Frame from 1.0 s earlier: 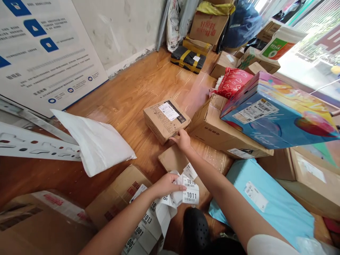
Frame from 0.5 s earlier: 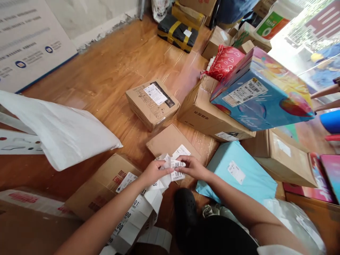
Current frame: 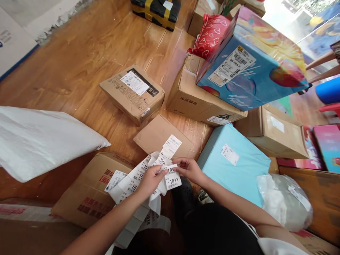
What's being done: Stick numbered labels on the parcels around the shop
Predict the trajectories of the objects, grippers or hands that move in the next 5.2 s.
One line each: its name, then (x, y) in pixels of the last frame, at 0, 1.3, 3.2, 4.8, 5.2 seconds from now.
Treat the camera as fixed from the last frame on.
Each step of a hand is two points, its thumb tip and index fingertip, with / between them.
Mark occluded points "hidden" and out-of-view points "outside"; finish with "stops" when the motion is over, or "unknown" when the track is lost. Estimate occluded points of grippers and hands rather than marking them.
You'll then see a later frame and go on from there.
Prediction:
strip of numbered labels: (157, 178) (159, 189) hidden hidden hidden
left hand: (169, 171)/(168, 176) (180, 224)/(176, 226) unknown
right hand: (174, 171)/(174, 165) (179, 162)/(180, 161) unknown

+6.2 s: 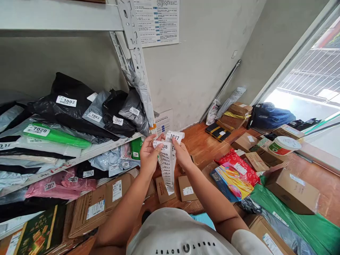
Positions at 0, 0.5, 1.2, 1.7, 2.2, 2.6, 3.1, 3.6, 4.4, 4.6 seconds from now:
strip of numbered labels: (167, 154) (166, 154) (174, 150) (160, 171) (139, 191) (130, 195) (149, 199) (156, 199) (158, 202) (158, 201)
label numbered 1011: hidden hidden (171, 158) (156, 173) (145, 183) (135, 189) (155, 198) (161, 196) stops
label numbered 1016: hidden hidden hidden (165, 167) (140, 191) (132, 194) (151, 201) (160, 198) stops
label numbered 1017: (175, 137) (173, 140) (190, 134) (164, 161) (142, 184) (126, 200) (143, 200) (156, 200) (157, 204) (158, 203)
left hand: (162, 143)/(156, 135) (164, 142)/(155, 130) (165, 175)/(164, 174) (150, 173)/(154, 171) (139, 187)/(141, 185) (130, 196)/(131, 199) (149, 204)/(148, 208) (159, 195)/(160, 196) (160, 199)/(160, 200) (160, 198)/(160, 201)
right hand: (173, 137)/(164, 138) (163, 145)/(159, 138) (179, 137)/(180, 133) (164, 174)/(158, 172) (139, 198)/(135, 193) (139, 191)/(140, 189) (154, 197)/(155, 196) (161, 194)/(160, 195) stops

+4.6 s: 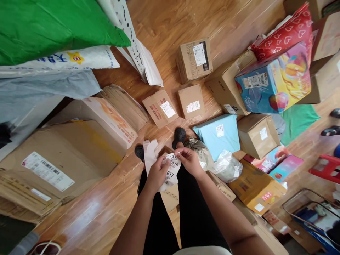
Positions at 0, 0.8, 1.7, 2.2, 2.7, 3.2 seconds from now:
strip of numbered labels: (169, 170) (158, 155) (161, 153) (159, 154) outside hidden
label numbered 1011: (172, 157) (157, 148) hidden hidden hidden hidden
label numbered 1016: (174, 164) (158, 153) (161, 151) (160, 150) outside hidden
label numbered 1017: (169, 175) (159, 158) (160, 157) (158, 156) outside hidden
left hand: (170, 161)/(170, 161) (157, 153)/(158, 157) (159, 150)/(160, 155) (157, 150)/(157, 156) outside unknown
right hand: (175, 155)/(174, 155) (161, 134)/(160, 136) (169, 123)/(169, 124) (168, 122)/(170, 122) unknown

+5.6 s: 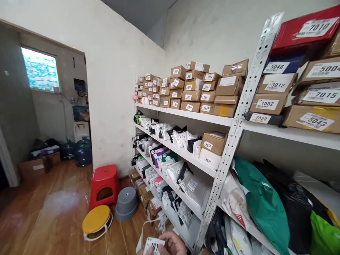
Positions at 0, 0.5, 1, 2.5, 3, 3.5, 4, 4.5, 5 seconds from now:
strip of numbered labels: (153, 246) (162, 174) (191, 133) (189, 131) (189, 128) (189, 130) (187, 127) stops
label numbered 1016: (155, 246) (166, 170) (214, 110) stops
label numbered 1017: hidden (164, 178) (199, 126) (208, 119) (208, 109) (221, 99) stops
label numbered 1018: hidden hidden (196, 132) (204, 125) (205, 116) (205, 116) (204, 115) (200, 122) (200, 117)
label numbered 1019: hidden hidden (191, 135) (195, 126) (195, 119) (197, 120) (194, 117) (193, 118) (193, 119)
right hand: (166, 248)/(164, 244) (169, 168)/(167, 168) (212, 111)/(212, 110) (200, 114)/(201, 115) (200, 105)/(202, 105) (212, 97)/(215, 93) (191, 113)/(194, 111) (191, 119)/(194, 118) (194, 113)/(195, 113)

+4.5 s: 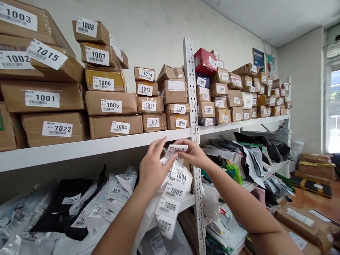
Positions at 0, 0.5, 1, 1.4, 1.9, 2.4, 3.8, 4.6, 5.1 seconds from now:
strip of numbered labels: (173, 183) (176, 180) (176, 176) (177, 177) (176, 177) (178, 172) (161, 176) (139, 187) (137, 191)
label numbered 1018: (178, 149) (171, 141) (177, 94) stops
label numbered 1019: (178, 148) (178, 152) (175, 142) (173, 142) (174, 138) (175, 138) (175, 77) (171, 70) (168, 64)
left hand: (174, 154)/(167, 139) (176, 146)/(174, 145) (173, 145)/(170, 150) (172, 145)/(169, 150) (170, 142)/(170, 139) (171, 139)/(169, 139) (149, 157)/(144, 166) (126, 166)/(121, 178) (124, 168)/(120, 180)
right hand: (176, 153)/(175, 147) (177, 138)/(175, 137) (179, 92)/(181, 91) (176, 96)/(179, 88) (173, 135)/(172, 132) (175, 137)/(174, 134) (169, 71)/(176, 69) (155, 77)/(170, 67) (156, 58)/(170, 57)

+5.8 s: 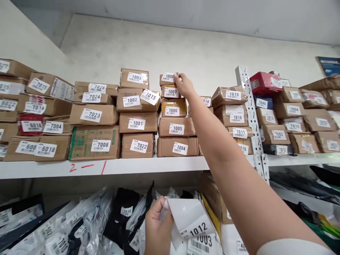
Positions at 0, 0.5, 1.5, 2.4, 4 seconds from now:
strip of numbered labels: (191, 227) outside outside outside (176, 210)
left hand: (178, 201)/(170, 217) (180, 221)/(173, 237) outside (201, 228)/(199, 243) (192, 202)/(195, 194)
right hand: (174, 74)/(175, 78) (205, 194)/(189, 172) outside (291, 245)/(295, 254) (197, 225)/(197, 225)

